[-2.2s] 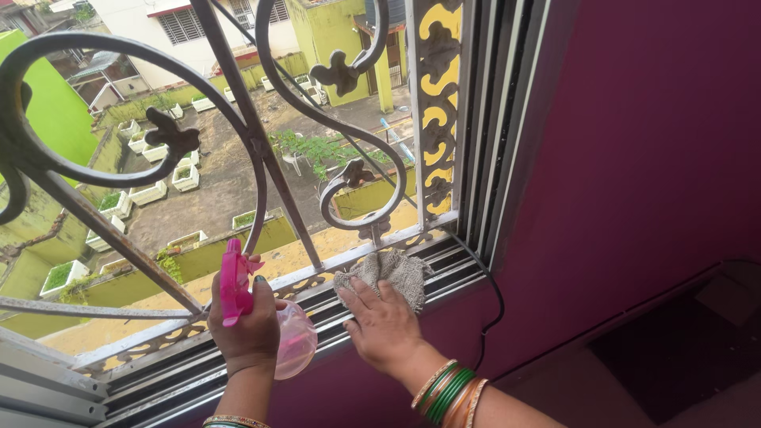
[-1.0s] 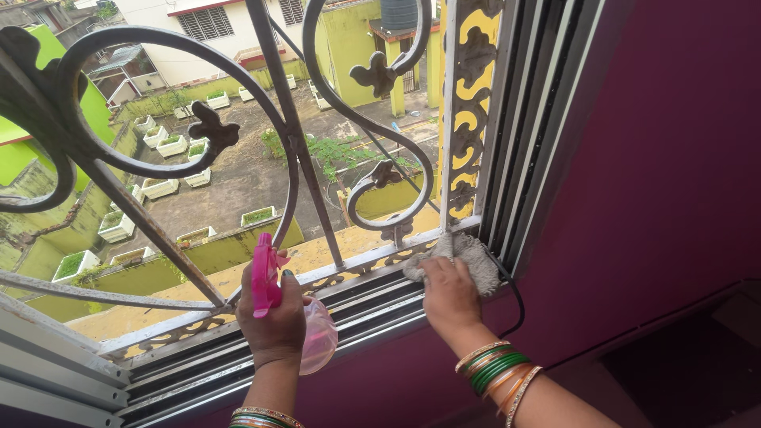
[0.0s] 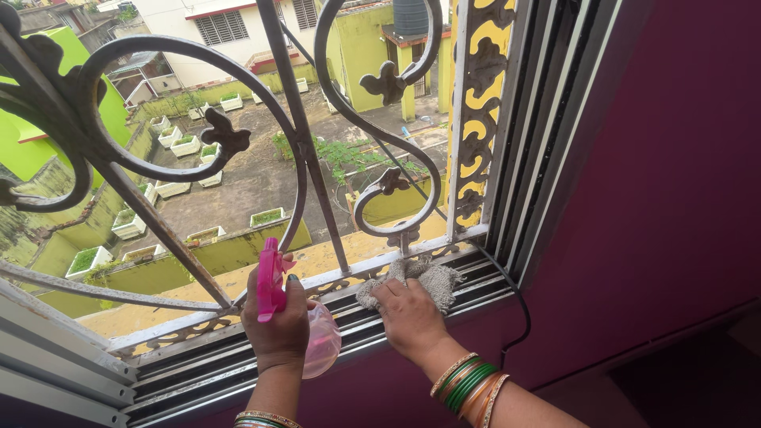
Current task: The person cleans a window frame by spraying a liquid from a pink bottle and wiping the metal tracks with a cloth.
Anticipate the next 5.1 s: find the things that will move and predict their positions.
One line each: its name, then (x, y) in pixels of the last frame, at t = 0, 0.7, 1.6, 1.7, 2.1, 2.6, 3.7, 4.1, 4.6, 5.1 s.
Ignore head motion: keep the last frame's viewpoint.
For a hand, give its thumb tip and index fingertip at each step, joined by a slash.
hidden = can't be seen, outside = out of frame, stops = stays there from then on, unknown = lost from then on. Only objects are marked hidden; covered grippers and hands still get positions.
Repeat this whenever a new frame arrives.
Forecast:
pink spray bottle: (297, 319) (299, 320) (299, 316) (298, 314) (298, 316) (299, 317) (267, 332) (231, 346) (232, 342) (231, 348)
grey cleaning cloth: (414, 282) (428, 280) (455, 263) (455, 252) (462, 257) (472, 238) (460, 256) (395, 280) (416, 267) (393, 286)
left hand: (291, 283)/(282, 257) (295, 283)/(282, 258) (294, 280)/(278, 253) (293, 279)/(279, 254) (294, 281)/(278, 253) (294, 282)/(276, 254) (262, 292)/(252, 268) (224, 311)/(210, 280) (223, 305)/(212, 279) (224, 312)/(212, 286)
right hand: (381, 306)/(374, 291) (395, 303)/(390, 285) (440, 277)/(432, 265) (460, 261)/(455, 250) (453, 272)/(443, 264) (461, 261)/(463, 243) (456, 276)/(442, 265) (372, 309)/(359, 294) (401, 296)/(390, 282) (404, 309)/(385, 294)

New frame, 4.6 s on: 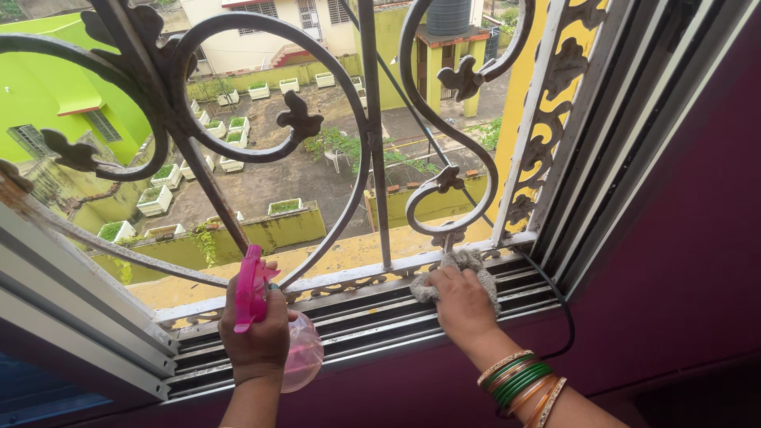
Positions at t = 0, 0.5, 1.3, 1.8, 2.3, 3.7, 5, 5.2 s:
pink spray bottle: (277, 328) (276, 334) (270, 335) (269, 338) (274, 337) (266, 340) (189, 371) (190, 364)
grey cleaning cloth: (457, 272) (432, 288) (445, 285) (393, 302) (399, 302) (364, 307) (330, 322) (364, 310)
left hand: (271, 291)/(262, 264) (271, 297)/(262, 271) (267, 301)/(258, 275) (264, 299)/(255, 275) (269, 297)/(260, 274) (263, 303)/(254, 277) (182, 330)/(174, 304) (185, 327)/(175, 301)
right hand: (439, 300)/(429, 284) (441, 313)/(422, 296) (454, 306)/(435, 295) (380, 330)/(361, 316) (379, 334)/(369, 312) (346, 342)/(336, 321) (335, 353)/(317, 334) (363, 339)/(347, 318)

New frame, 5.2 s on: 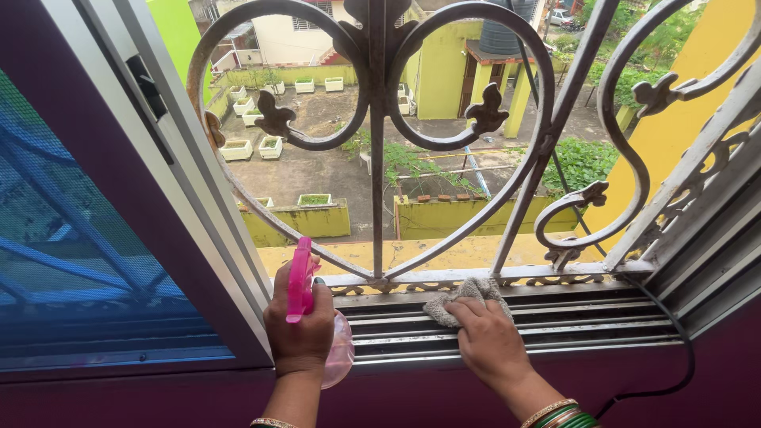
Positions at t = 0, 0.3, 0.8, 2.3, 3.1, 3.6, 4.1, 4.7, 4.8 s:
pink spray bottle: (319, 321) (326, 319) (319, 315) (306, 332) (302, 332) (298, 344) outside outside outside
grey cleaning cloth: (467, 298) (412, 303) (407, 303) (361, 300) (340, 292) (351, 299) (321, 321) (333, 319) (331, 318)
left hand: (315, 285)/(309, 259) (321, 281)/(313, 255) (316, 279)/(309, 251) (299, 298)/(289, 267) (296, 299)/(284, 269) (297, 308)/(280, 273) (286, 393)/(269, 361) (304, 412)/(289, 382) (300, 408)/(282, 378)
right hand: (464, 326)/(447, 304) (397, 329)/(383, 307) (397, 328)/(377, 304) (339, 336)/(316, 320) (319, 333)/(311, 322) (371, 337)/(327, 320) (329, 352)/(295, 336) (332, 349)/(299, 344) (328, 348)/(295, 343)

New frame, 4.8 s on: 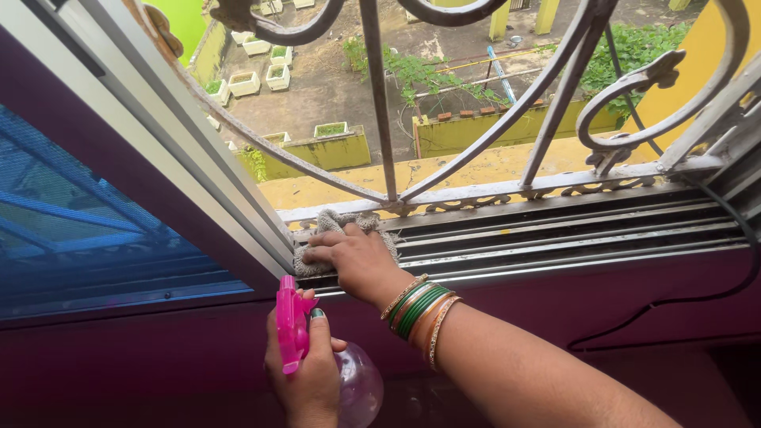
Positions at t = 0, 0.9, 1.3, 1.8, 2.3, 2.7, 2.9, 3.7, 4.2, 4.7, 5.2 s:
pink spray bottle: (325, 360) (318, 361) (341, 344) (346, 338) (388, 301) (373, 246) (379, 232) (390, 225) (396, 214) stops
grey cleaning cloth: (342, 235) (347, 234) (406, 228) (514, 217) (533, 206) (527, 205) (526, 203) (524, 209) (528, 207) stops
left hand: (318, 317)/(298, 292) (314, 320)/(295, 295) (338, 299)/(314, 269) (343, 296)/(318, 260) (387, 263)/(362, 223) (369, 198)/(344, 165) (377, 188)/(352, 155) (396, 207)/(383, 173) (399, 185)/(388, 150) (396, 191)/(388, 156) (399, 195)/(391, 162)
right hand: (342, 264)/(309, 260) (313, 289)/(309, 254) (382, 276)/(375, 245) (474, 243)/(481, 229) (514, 226)/(514, 220) (506, 218)/(512, 218) (505, 219)/(510, 216) (507, 229)/(508, 224) (510, 224)/(512, 217) stops

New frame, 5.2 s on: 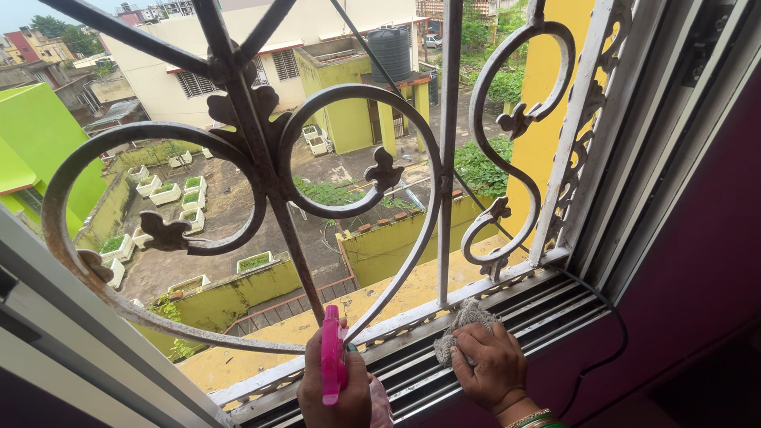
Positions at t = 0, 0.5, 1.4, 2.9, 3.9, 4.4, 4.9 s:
pink spray bottle: (351, 379) (348, 380) (350, 381) (352, 386) (349, 385) (311, 389) (277, 414)
grey cleaning cloth: (465, 326) (462, 326) (460, 326) (404, 353) (403, 351) (386, 362) (348, 382)
left hand: (346, 354)/(332, 324) (346, 356)/(333, 322) (347, 354)/(332, 319) (346, 350)/(334, 318) (344, 358)/(327, 323) (320, 355)/(302, 320) (302, 397)/(292, 370)
right hand: (455, 350)/(455, 339) (454, 351)/(453, 338) (453, 349)/(452, 338) (404, 386)/(390, 368) (398, 381)/(393, 376) (382, 398)/(370, 385) (347, 416)/(340, 403)

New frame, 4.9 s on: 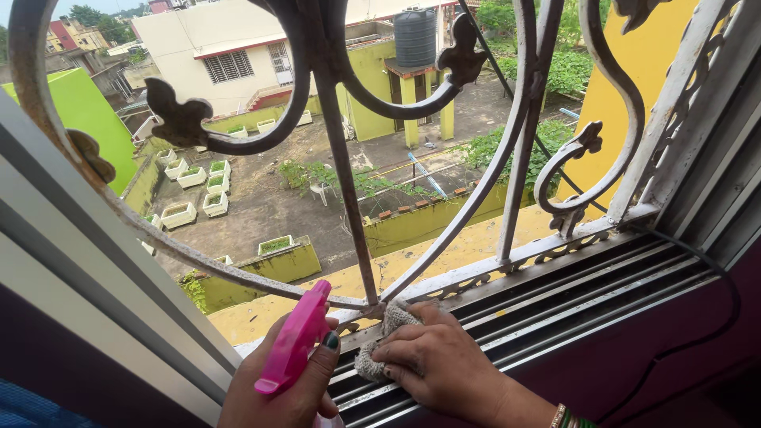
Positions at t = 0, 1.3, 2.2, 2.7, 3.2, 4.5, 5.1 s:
pink spray bottle: (304, 366) (304, 382) (289, 397) (304, 396) outside outside outside
grey cleaning cloth: (388, 336) (400, 335) (385, 344) (436, 332) (375, 360) (324, 377) (316, 385)
left hand: (334, 348)/(322, 319) (300, 315)/(275, 287) (286, 334)/(278, 297) (302, 333)/(285, 290) (297, 359)/(278, 305) outside outside
right hand: (386, 376)/(377, 361) (392, 378)/(366, 360) (393, 376)/(367, 376) (445, 348)/(428, 350) (383, 392)/(375, 377) (322, 415)/(318, 409) outside/(300, 412)

